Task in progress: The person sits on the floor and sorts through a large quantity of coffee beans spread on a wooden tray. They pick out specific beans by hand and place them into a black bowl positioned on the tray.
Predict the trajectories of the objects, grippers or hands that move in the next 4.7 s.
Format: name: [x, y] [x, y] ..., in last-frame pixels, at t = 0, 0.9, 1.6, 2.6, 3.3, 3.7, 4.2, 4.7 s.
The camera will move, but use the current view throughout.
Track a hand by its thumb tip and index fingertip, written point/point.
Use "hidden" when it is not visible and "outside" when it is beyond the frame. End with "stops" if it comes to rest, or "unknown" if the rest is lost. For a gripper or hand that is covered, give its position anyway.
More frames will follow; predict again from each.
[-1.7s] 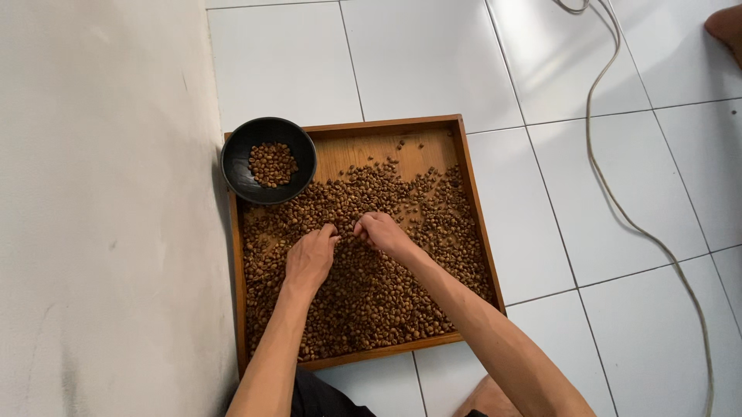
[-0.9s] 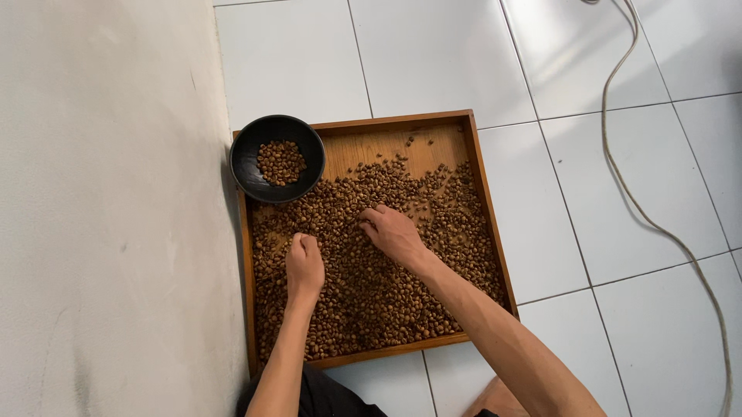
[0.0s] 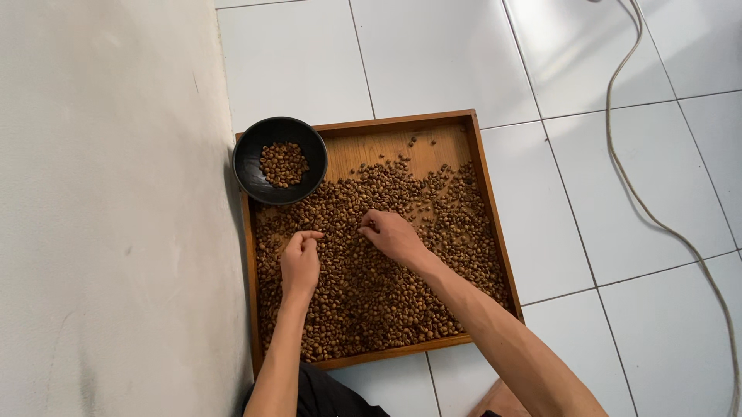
left hand: [310, 246]/[326, 241] [304, 233]/[311, 244] [319, 223]/[339, 227] [306, 225]/[309, 210] [341, 247]/[346, 243] [350, 247]/[337, 229] [328, 245]/[335, 233] [340, 254]/[355, 265]
right hand: [366, 229]/[364, 226] [356, 219]/[349, 211] [359, 213]/[343, 220] [402, 224]/[384, 224] [413, 243]/[407, 238] [419, 241]/[407, 219] [416, 239]/[405, 227] [406, 245]/[399, 240]

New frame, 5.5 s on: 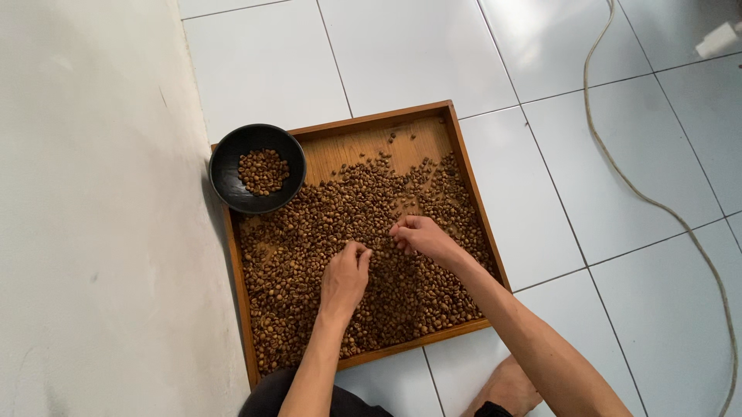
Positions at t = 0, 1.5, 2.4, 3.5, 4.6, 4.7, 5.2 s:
left hand: [363, 250]/[364, 255] [315, 255]/[331, 275] [313, 253]/[328, 250] [241, 193]/[237, 183] [303, 249]/[306, 226] [303, 250]/[303, 229] [330, 260]/[335, 251]
right hand: [399, 235]/[392, 236] [371, 268]/[367, 265] [368, 245]/[357, 257] [373, 248]/[353, 250] [392, 246]/[382, 238] [390, 248]/[380, 234] [383, 250]/[374, 241]

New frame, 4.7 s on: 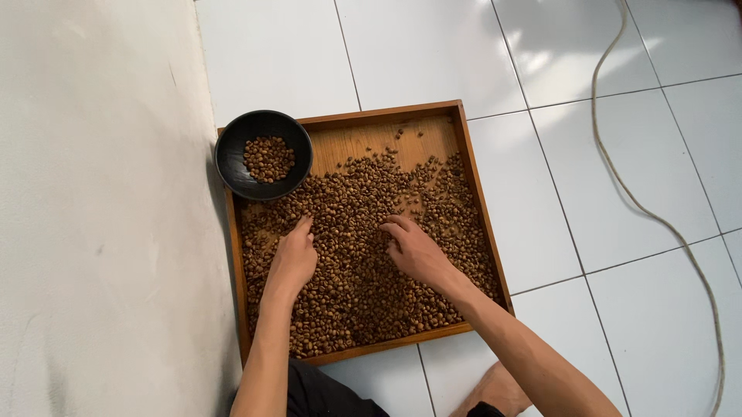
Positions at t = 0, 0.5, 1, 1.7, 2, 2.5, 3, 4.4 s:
left hand: [305, 239]/[306, 218] [331, 251]/[337, 242] [309, 257]/[321, 227] [298, 251]/[320, 253] [306, 254]/[326, 257] [355, 247]/[352, 242] [307, 245]/[321, 253] [306, 242]/[317, 254]
right hand: [392, 243]/[382, 228] [385, 244]/[376, 234] [386, 235]/[368, 218] [365, 235]/[352, 232] [353, 249]/[351, 248] [388, 226]/[377, 237] [378, 250]/[370, 247] [347, 278]/[340, 269]

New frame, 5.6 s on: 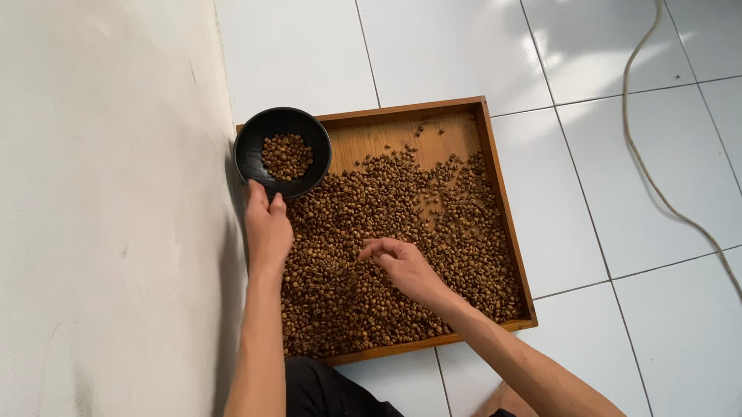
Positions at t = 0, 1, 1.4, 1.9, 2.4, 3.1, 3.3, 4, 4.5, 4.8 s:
left hand: [274, 198]/[250, 181] [369, 268]/[355, 244] [342, 271]/[339, 247] [424, 313]/[420, 279] [384, 263]/[373, 232] [325, 257]/[332, 234] [330, 259]/[339, 239] [327, 241]/[291, 218] [293, 259]/[297, 223] [297, 253]/[300, 221]
right hand: [382, 260]/[360, 255] [369, 209]/[358, 192] [353, 292]/[341, 263] [442, 254]/[437, 226] [417, 276]/[423, 237] [379, 258]/[376, 232] [430, 244]/[425, 217] [383, 260]/[390, 223] [351, 274]/[341, 243] [393, 251]/[381, 238]

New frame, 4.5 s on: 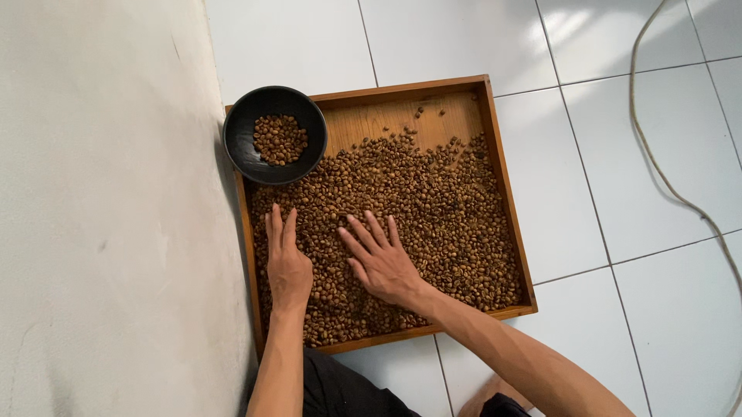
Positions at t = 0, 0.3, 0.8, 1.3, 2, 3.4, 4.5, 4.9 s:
left hand: [289, 247]/[293, 210] [293, 241]/[296, 208] [289, 232]/[292, 215] [336, 240]/[335, 236] [322, 231]/[327, 239] [319, 290]/[316, 276] [287, 281]/[299, 299] [304, 283]/[320, 273]
right hand: [349, 262]/[338, 230] [392, 238]/[380, 225] [397, 226]/[389, 218] [417, 221]/[401, 220] [409, 228]/[398, 221] [367, 253]/[359, 257] [320, 241]/[320, 235] [334, 263]/[315, 274]

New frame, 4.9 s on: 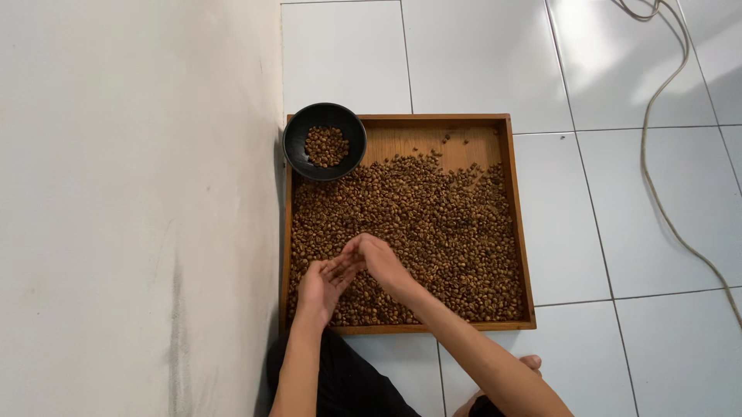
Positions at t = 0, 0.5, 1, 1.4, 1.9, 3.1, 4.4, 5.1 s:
left hand: [330, 264]/[344, 259] [316, 223]/[317, 210] [329, 255]/[327, 226] [384, 281]/[370, 255] [337, 278]/[351, 237] [341, 261]/[344, 250] [309, 258]/[324, 247] [327, 264]/[343, 255]
right hand: [359, 247]/[342, 255] [384, 253]/[362, 252] [436, 248]/[422, 237] [462, 227]/[451, 194] [397, 247]/[385, 232] [414, 249]/[404, 242] [345, 305]/[328, 282] [404, 264]/[395, 246]

